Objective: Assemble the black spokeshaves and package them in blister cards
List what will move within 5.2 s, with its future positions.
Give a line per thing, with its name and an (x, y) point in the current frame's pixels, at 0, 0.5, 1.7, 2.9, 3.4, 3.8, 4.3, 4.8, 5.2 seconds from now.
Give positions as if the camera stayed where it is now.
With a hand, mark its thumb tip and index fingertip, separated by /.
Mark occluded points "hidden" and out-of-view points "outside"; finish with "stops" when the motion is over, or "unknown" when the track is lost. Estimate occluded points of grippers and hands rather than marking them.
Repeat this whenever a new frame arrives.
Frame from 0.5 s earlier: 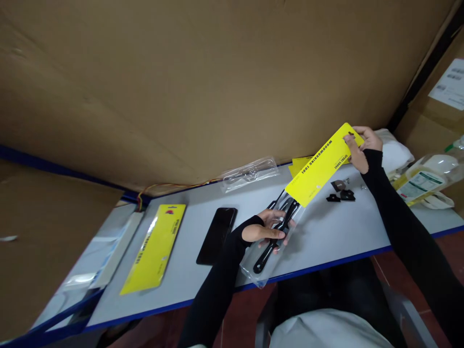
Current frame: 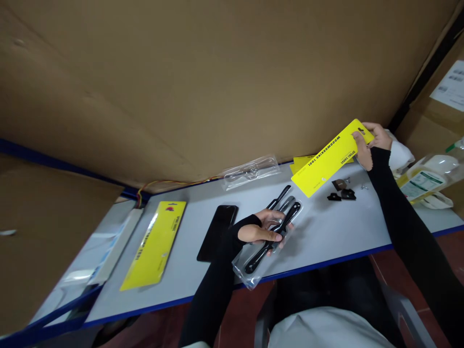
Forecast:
black spokeshave: (274, 237) (273, 239) (252, 189) hidden hidden hidden hidden hidden hidden
clear plastic blister: (264, 246) (264, 250) (248, 191) hidden hidden hidden hidden hidden hidden
yellow backing card: (332, 159) (332, 164) (299, 170) (205, 200) (163, 246) (166, 248) stops
black spokeshave: (276, 202) (276, 202) (276, 202) (276, 202) (276, 202) (276, 202) (273, 203) (287, 199) (300, 195)
metal spokeshave blade: (340, 184) (340, 184) (340, 184) (340, 184) (340, 184) (340, 184) (340, 184) (339, 182) (318, 180)
left hand: (286, 238)/(291, 230) (285, 240)/(291, 233) (234, 181)/(262, 184) (160, 230)/(168, 221) (167, 265)/(157, 270) unknown

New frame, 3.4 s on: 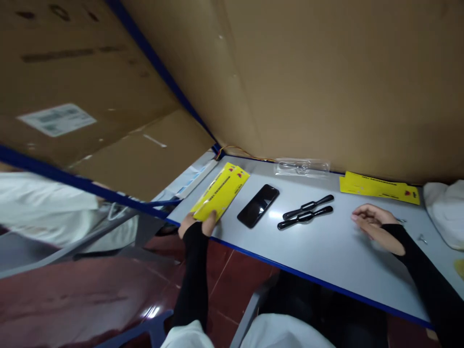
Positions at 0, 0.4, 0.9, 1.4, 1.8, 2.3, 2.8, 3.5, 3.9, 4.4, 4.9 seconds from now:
black spokeshave: (309, 206) (309, 206) (309, 206) (326, 209) (342, 212) (344, 220) (342, 219) (340, 217) (335, 216) (334, 218) (341, 219)
metal spokeshave blade: (391, 222) (391, 222) (391, 222) (388, 220) (373, 207) (353, 222) (349, 222) (346, 220) (340, 221) (339, 222) hidden
black cap iron: (378, 233) (378, 233) (378, 233) (378, 233) (378, 233) (378, 233) (378, 233) (378, 233) (378, 233) (376, 229) (348, 217)
right hand: (345, 217)/(353, 217) (355, 209)/(361, 211) (391, 207)/(394, 206) (381, 224)/(389, 218) (370, 205)/(373, 204) (348, 219)/(345, 213) (347, 214)/(343, 213) (347, 215)/(342, 214) (399, 214)/(399, 211) (370, 227)/(372, 225) (341, 220)/(342, 216)

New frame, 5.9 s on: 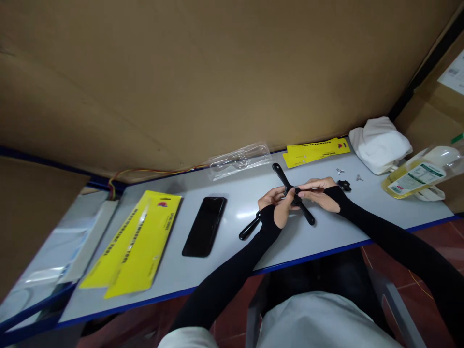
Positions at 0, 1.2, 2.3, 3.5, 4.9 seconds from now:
small silver thumb screw: (339, 171) (316, 184) (298, 196) stops
right hand: (297, 196)/(295, 190) (311, 187)/(312, 184) (299, 203)/(300, 198) (299, 206)/(307, 202) (304, 207)/(303, 200)

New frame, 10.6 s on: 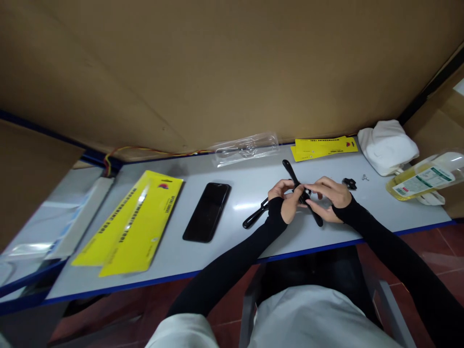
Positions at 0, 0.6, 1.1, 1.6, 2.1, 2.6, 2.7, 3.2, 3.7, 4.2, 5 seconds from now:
black spokeshave: (302, 193) (302, 192) (301, 192) (301, 192) (301, 192) (301, 194) (302, 193) (304, 196) (304, 186) (318, 185) (303, 188)
black cap iron: (305, 194) (305, 193) (306, 192) (305, 194) (305, 192) (305, 196) (306, 192) (306, 196) (308, 183) hidden hidden
clear plastic blister: (246, 148) (246, 148) (246, 148) (246, 148) (246, 148) (246, 148) (246, 148) (246, 148) (246, 148) (248, 147) (297, 188)
left hand: (308, 184)/(296, 188) (307, 183)/(296, 187) (306, 183)/(295, 186) (306, 183)/(295, 186) (306, 183)/(295, 187) (305, 184)/(296, 188) (306, 184)/(296, 187) (308, 186)/(297, 190) (308, 182)/(302, 184) (255, 146)/(246, 145) (305, 180)/(300, 181)
right hand: (310, 200)/(310, 193) (309, 203)/(310, 193) (311, 201)/(324, 205) (309, 202)/(311, 198) (308, 202)/(313, 204) (307, 204)/(313, 197) (307, 203)/(322, 204) (307, 197)/(311, 198) (306, 188)/(310, 186) (317, 176)/(316, 185) (303, 192)/(294, 187)

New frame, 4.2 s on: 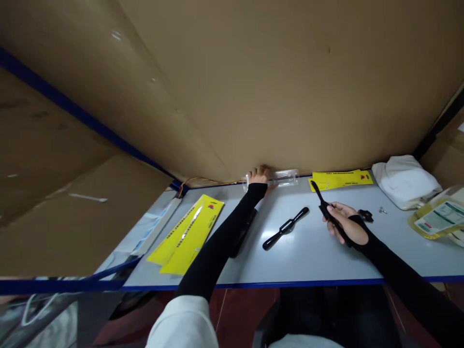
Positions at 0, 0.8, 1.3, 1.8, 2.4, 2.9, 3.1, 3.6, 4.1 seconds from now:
black spokeshave: (328, 212) (317, 214) (313, 216) (314, 224) (313, 216) (311, 214) (313, 210) (317, 211) (330, 199)
clear plastic blister: (273, 179) (311, 213) (311, 220) (320, 233) (316, 229) (314, 230) (318, 232) (310, 230) (303, 232)
left hand: (278, 178)/(271, 178) (317, 207)/(315, 208) (315, 213)/(313, 205) (317, 212)/(318, 212) (309, 206)/(316, 205) (308, 204)/(315, 204) (314, 210)/(314, 206) (305, 205)/(319, 208) (311, 237)/(320, 222)
right hand: (326, 203)/(328, 212) (317, 218)/(309, 213) (313, 222)/(313, 215) (315, 219)/(318, 212) (314, 218)/(317, 208) (312, 222)/(309, 210) (318, 216)/(318, 205) (323, 204)/(322, 208) (334, 192)/(334, 192)

